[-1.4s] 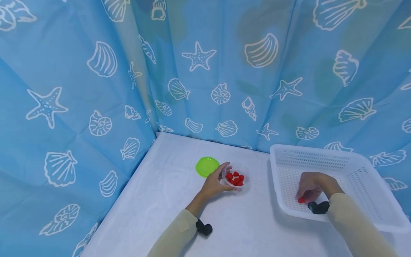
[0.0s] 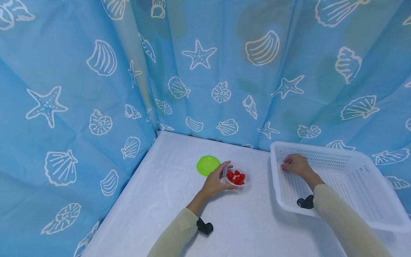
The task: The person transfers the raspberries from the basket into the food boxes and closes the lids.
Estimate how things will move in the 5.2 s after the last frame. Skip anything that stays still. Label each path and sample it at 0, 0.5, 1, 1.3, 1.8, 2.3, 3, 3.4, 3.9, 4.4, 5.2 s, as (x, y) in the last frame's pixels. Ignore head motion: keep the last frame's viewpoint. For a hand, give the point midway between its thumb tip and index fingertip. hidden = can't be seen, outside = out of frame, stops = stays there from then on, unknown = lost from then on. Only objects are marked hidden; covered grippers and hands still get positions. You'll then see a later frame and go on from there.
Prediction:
red raspberry: (283, 166) (282, 167) (282, 165) (283, 166) (284, 161) (281, 148) (251, 156) (241, 165) (236, 172) (235, 176) hidden
right hand: (282, 163) (283, 165) (282, 164) (283, 165) (283, 161) (280, 148) (251, 155) (242, 164) (238, 170) (236, 174) (240, 165)

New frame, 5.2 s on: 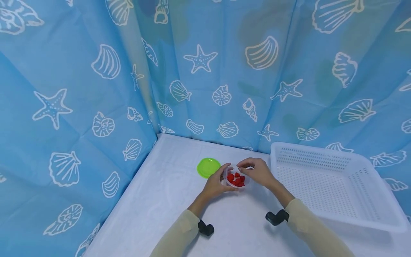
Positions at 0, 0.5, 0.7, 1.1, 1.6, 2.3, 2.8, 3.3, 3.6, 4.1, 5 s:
green plastic lid: (209, 168) (209, 168) (209, 168) (209, 168) (209, 168) (209, 168) (209, 168) (209, 168) (209, 168) (210, 168) (222, 165)
left hand: (237, 174) (237, 173) (236, 174) (234, 176) (229, 177) (230, 178) (226, 177) (207, 160) (200, 161) (203, 160) (216, 157)
right hand: (240, 166) (250, 168) (249, 172) (247, 176) (242, 178) (240, 180) (242, 181) (238, 168) (229, 157) (226, 153) (235, 160)

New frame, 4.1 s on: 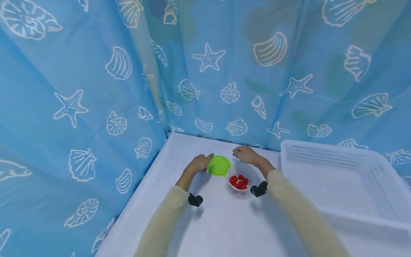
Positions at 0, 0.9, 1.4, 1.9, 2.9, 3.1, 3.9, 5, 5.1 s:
green plastic lid: (219, 166) (230, 163) (236, 164) (239, 164) (240, 163) (240, 162) (241, 159) stops
left hand: (212, 158) (225, 155) (228, 154) (229, 150) (230, 152) (232, 152) (233, 145) stops
right hand: (235, 151) (244, 158) (251, 160) (255, 159) (254, 155) (253, 156) (253, 152) (256, 152) (256, 153)

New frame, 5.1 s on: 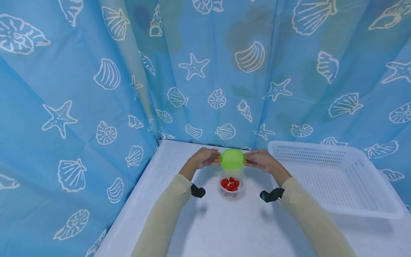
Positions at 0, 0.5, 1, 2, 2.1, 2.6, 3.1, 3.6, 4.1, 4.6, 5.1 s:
green plastic lid: (232, 159) (232, 159) (231, 156) (242, 167) (244, 168) (248, 169) (248, 169) (247, 169) (234, 165) stops
left hand: (223, 151) (221, 147) (225, 150) (223, 159) (223, 159) (227, 156) (230, 156) (233, 155) (225, 154) stops
right hand: (245, 155) (247, 150) (245, 148) (247, 159) (248, 160) (251, 158) (251, 163) (251, 164) (243, 158) stops

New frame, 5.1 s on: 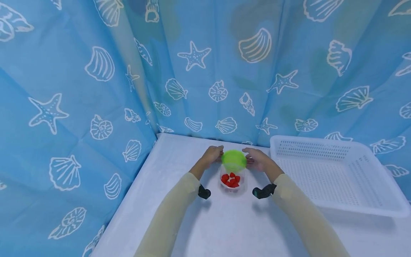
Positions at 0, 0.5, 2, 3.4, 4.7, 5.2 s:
green plastic lid: (234, 161) (233, 152) (232, 175) (232, 175) (229, 173) (229, 173)
left hand: (225, 148) (223, 142) (223, 164) (224, 166) stops
right hand: (247, 152) (245, 146) (245, 168) (245, 171) (242, 168) (242, 174)

